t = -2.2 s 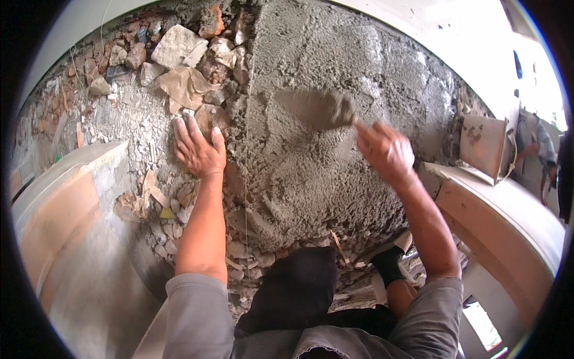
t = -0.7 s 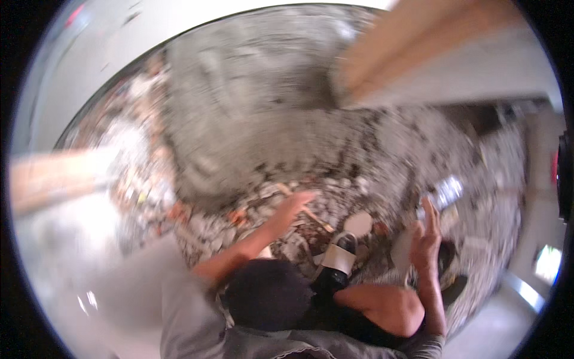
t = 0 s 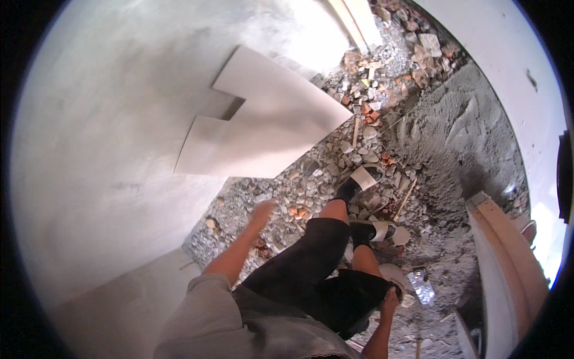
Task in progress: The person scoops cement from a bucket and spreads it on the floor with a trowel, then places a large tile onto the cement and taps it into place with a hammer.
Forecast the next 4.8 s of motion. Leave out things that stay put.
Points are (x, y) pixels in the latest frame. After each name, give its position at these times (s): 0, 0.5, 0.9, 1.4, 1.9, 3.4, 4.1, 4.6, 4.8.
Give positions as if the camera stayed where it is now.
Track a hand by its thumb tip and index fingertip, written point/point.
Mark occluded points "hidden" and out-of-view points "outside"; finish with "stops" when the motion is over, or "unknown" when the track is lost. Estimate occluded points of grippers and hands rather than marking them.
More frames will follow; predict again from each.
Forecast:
large notched beige tile: (265, 126) (265, 126) (264, 123) (309, 187) (390, 198) (469, 137) (448, 127) (450, 134) (452, 140)
left hand: (272, 204)/(274, 203) (197, 187)/(201, 194) (191, 184)/(207, 166) (196, 173)/(198, 178) (334, 19)/(339, 29) (517, 80)/(498, 69) (503, 93)/(489, 76) (506, 104)/(496, 89) (509, 112)/(500, 98)
right hand: (389, 292)/(392, 289) (317, 105)/(344, 83) (282, 90)/(308, 85) (384, 185)/(401, 173) (401, 349)/(407, 340) (425, 212)/(408, 198) (418, 189)/(401, 186) (423, 192)/(408, 186) (426, 195)/(411, 194)

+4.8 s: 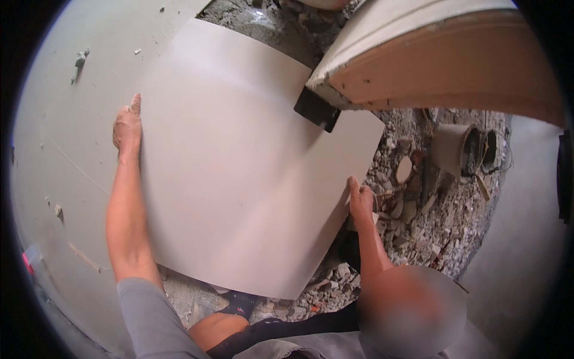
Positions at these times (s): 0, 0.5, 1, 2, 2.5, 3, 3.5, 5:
large notched beige tile: (247, 163) (243, 134) (238, 134) (251, 150) (260, 146) (237, 155) (228, 151) (224, 146)
left hand: (139, 95)/(132, 117) (153, 74)/(142, 91) (152, 73)/(144, 89) (143, 72)/(138, 88) (139, 216)/(143, 216) (137, 205)/(145, 210) (134, 207)/(140, 209) (133, 202)/(141, 208)
right hand: (351, 178)/(354, 192) (362, 160)/(365, 176) (364, 161)/(365, 178) (368, 161)/(366, 176) (385, 145)/(381, 150) (384, 140)/(384, 152) (384, 144)/(378, 155) (384, 145)/(377, 152)

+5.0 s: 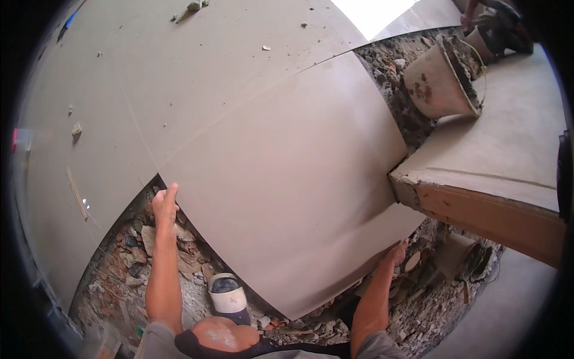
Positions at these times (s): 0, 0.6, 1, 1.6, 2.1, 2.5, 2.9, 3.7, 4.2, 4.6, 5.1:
large notched beige tile: (291, 184) (288, 186) (295, 182) (290, 179) (279, 194) (266, 197) (248, 195) (195, 189) (162, 182) stops
left hand: (173, 184)/(176, 192) (167, 175)/(167, 183) (165, 171)/(167, 179) (164, 173)/(170, 179) (148, 188)/(158, 187) (129, 199)/(136, 198) (111, 212)/(119, 210) (96, 250)/(109, 251) (101, 276)/(108, 266) (106, 275)/(111, 265) (107, 264)/(114, 266)
right hand: (408, 237)/(398, 240) (402, 235)/(389, 240) (398, 231)/(386, 237) (401, 233)/(388, 240) (397, 248)/(385, 249) (387, 257)/(374, 254) (380, 244)/(366, 244) (327, 156)/(317, 158) (219, 87)/(226, 109) (194, 85)/(212, 101) (185, 93)/(199, 101)

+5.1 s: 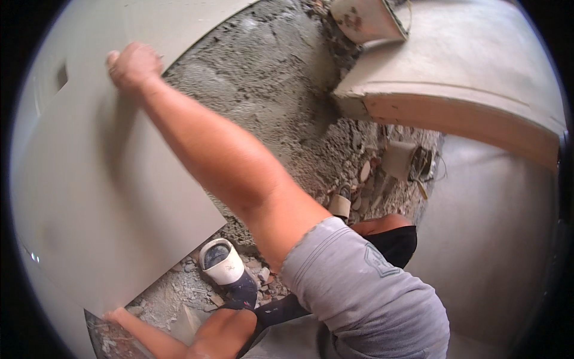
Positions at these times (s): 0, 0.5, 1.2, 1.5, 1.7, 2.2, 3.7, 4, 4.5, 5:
large notched beige tile: (99, 188) (69, 177) (125, 208) stops
steel hatchet hammer with dark grip: hidden hidden (376, 179) (378, 178) (376, 177) (391, 177) (334, 135) (349, 132) (339, 134) (304, 152)
left hand: (98, 312)/(104, 309) (69, 268)/(71, 271) (212, 72)/(212, 19) (164, 103)/(139, 64) (137, 107)/(104, 74) (58, 162)/(35, 158) (46, 148)/(34, 148) (54, 139)/(42, 138) (58, 132)/(46, 133) (63, 125)/(50, 126)
right hand: (114, 59)/(128, 65) (325, 177)/(326, 167) (368, 185)/(368, 184) (368, 179)/(369, 176) (368, 179)/(369, 176) (375, 185)/(376, 184) (326, 146)/(337, 145) (330, 141)/(341, 141) (330, 147)/(339, 150) (319, 156)/(332, 153)

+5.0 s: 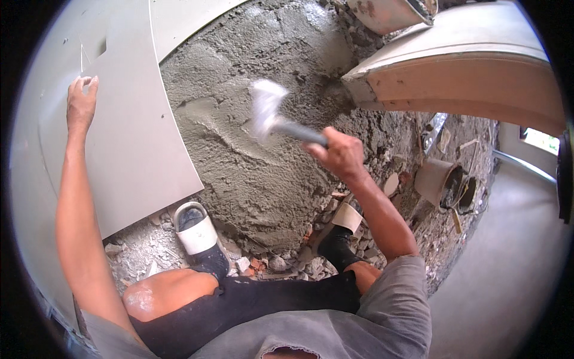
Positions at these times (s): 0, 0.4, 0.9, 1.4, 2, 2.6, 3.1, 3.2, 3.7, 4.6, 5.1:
steel hatchet hammer with dark grip: (283, 124) (272, 139) (346, 110) (347, 116) (312, 151) (330, 110) (327, 120) (308, 155) (343, 115) (338, 102) (324, 107)
left hand: (95, 79)/(88, 79) (103, 73)/(96, 71) (111, 67)/(103, 65) (108, 35)/(105, 38) (136, 25)/(126, 25) (127, 28)/(119, 27) (130, 4)/(122, 6) (136, 1)/(127, 3) outside/(115, 4) (127, 6)/(117, 8) outside/(144, 10)
right hand: (319, 144)/(338, 145) (318, 153)/(340, 148) (343, 139)/(360, 146) (350, 141)/(365, 151) (341, 142)/(353, 143) (337, 136)/(351, 145) (340, 148)/(354, 151) (342, 145)/(356, 149) (347, 139)/(363, 148) (334, 133)/(351, 140) (333, 136)/(349, 145)

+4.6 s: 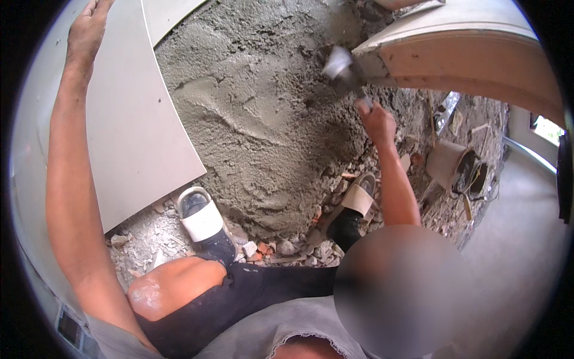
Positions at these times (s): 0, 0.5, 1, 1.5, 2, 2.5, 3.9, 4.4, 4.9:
large notched beige tile: (121, 126) (121, 126) (121, 126) (121, 126) (121, 126) (121, 126) (121, 126) (113, 127) (102, 132)
steel hatchet hammer with dark grip: (347, 78) (333, 84) (343, 88) (351, 88) (357, 103) (355, 99) (404, 179) hidden hidden
left hand: outside/(104, 0) outside outside outside outside outside (113, 76)/(106, 68) (83, 212)/(78, 224) (77, 214)/(82, 222)
right hand: (343, 110)/(361, 118) (342, 114)/(359, 124) (347, 112)/(361, 120) (358, 116)/(370, 130) (364, 122)/(373, 130) (366, 124)/(376, 134) (406, 191)/(410, 201) (238, 84)/(243, 85) (164, 63)/(179, 69)

